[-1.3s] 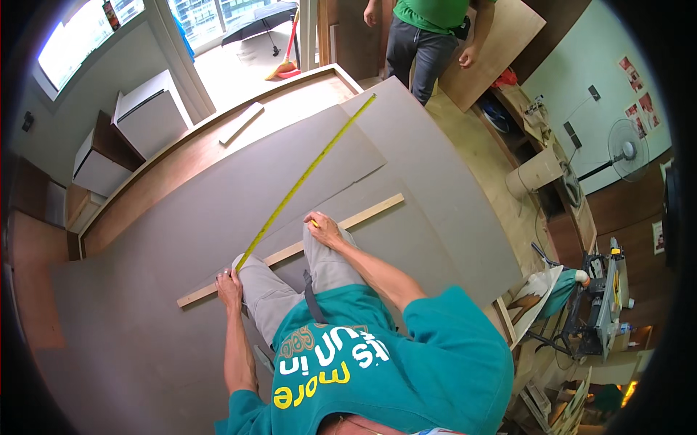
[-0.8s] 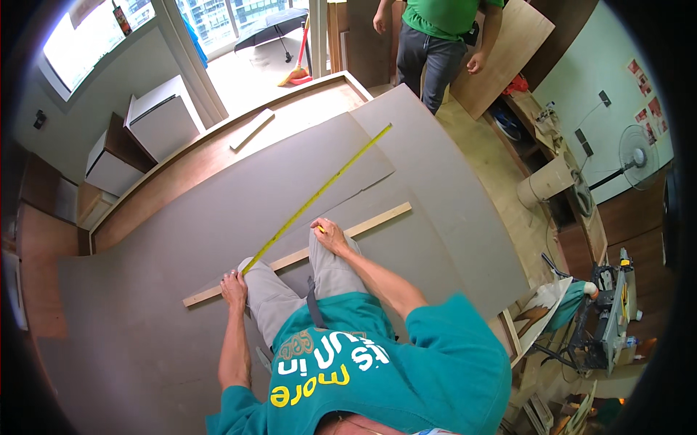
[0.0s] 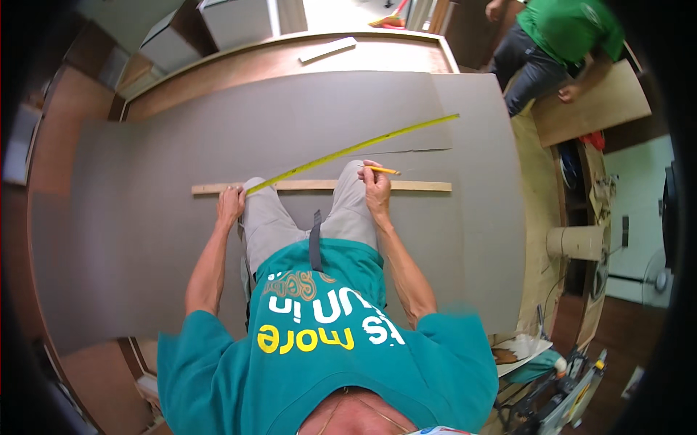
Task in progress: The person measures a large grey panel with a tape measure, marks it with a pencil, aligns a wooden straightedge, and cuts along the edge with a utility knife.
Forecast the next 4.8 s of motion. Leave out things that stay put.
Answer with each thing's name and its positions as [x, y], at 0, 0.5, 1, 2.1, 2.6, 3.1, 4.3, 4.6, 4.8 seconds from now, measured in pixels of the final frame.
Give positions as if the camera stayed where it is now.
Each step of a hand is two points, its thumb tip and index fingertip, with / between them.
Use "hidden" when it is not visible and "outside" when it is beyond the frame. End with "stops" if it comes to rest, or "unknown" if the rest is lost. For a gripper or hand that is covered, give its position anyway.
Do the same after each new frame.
yellow tape measure: [340, 153] [330, 157] [341, 149] [349, 130] [237, 139] [280, 150] [315, 156] [322, 159] [323, 162]
yellow pencil: [381, 170] outside hidden hidden hidden hidden hidden hidden hidden
left hand: [245, 191]/[244, 189] [241, 199]/[240, 198] [247, 183]/[246, 184] [279, 168]/[278, 171] [273, 155]/[278, 158] [247, 155]/[250, 157] [311, 147]/[308, 146] [317, 156]/[314, 154] [317, 158]/[315, 155]
right hand: [369, 169]/[367, 163] outside/[433, 401] unknown

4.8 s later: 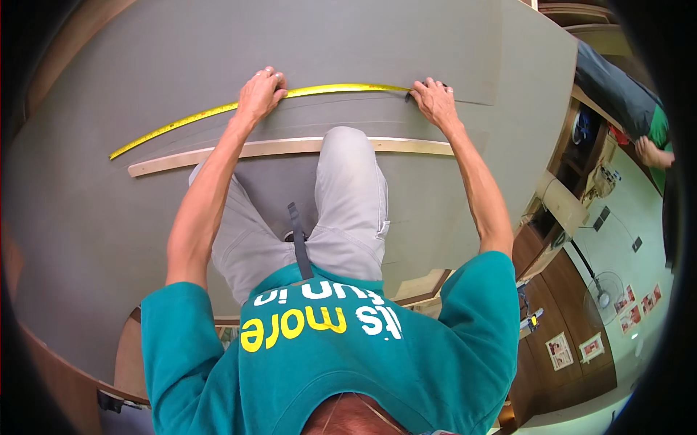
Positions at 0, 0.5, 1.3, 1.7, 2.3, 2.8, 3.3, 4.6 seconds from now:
yellow tape measure: [292, 94] [293, 92] [293, 93] [295, 92] [296, 92] [296, 93] [297, 93] [250, 92]
yellow pencil: hidden hidden hidden [340, 92] [340, 96] [342, 95] [342, 97] [430, 93]
left hand: [283, 91]/[280, 87] [284, 90]/[280, 86] [283, 90]/[279, 86] [288, 89]/[283, 83] [289, 89]/[284, 83] [287, 88]/[283, 84] [289, 89]/[284, 83] [221, 94]/[221, 93]

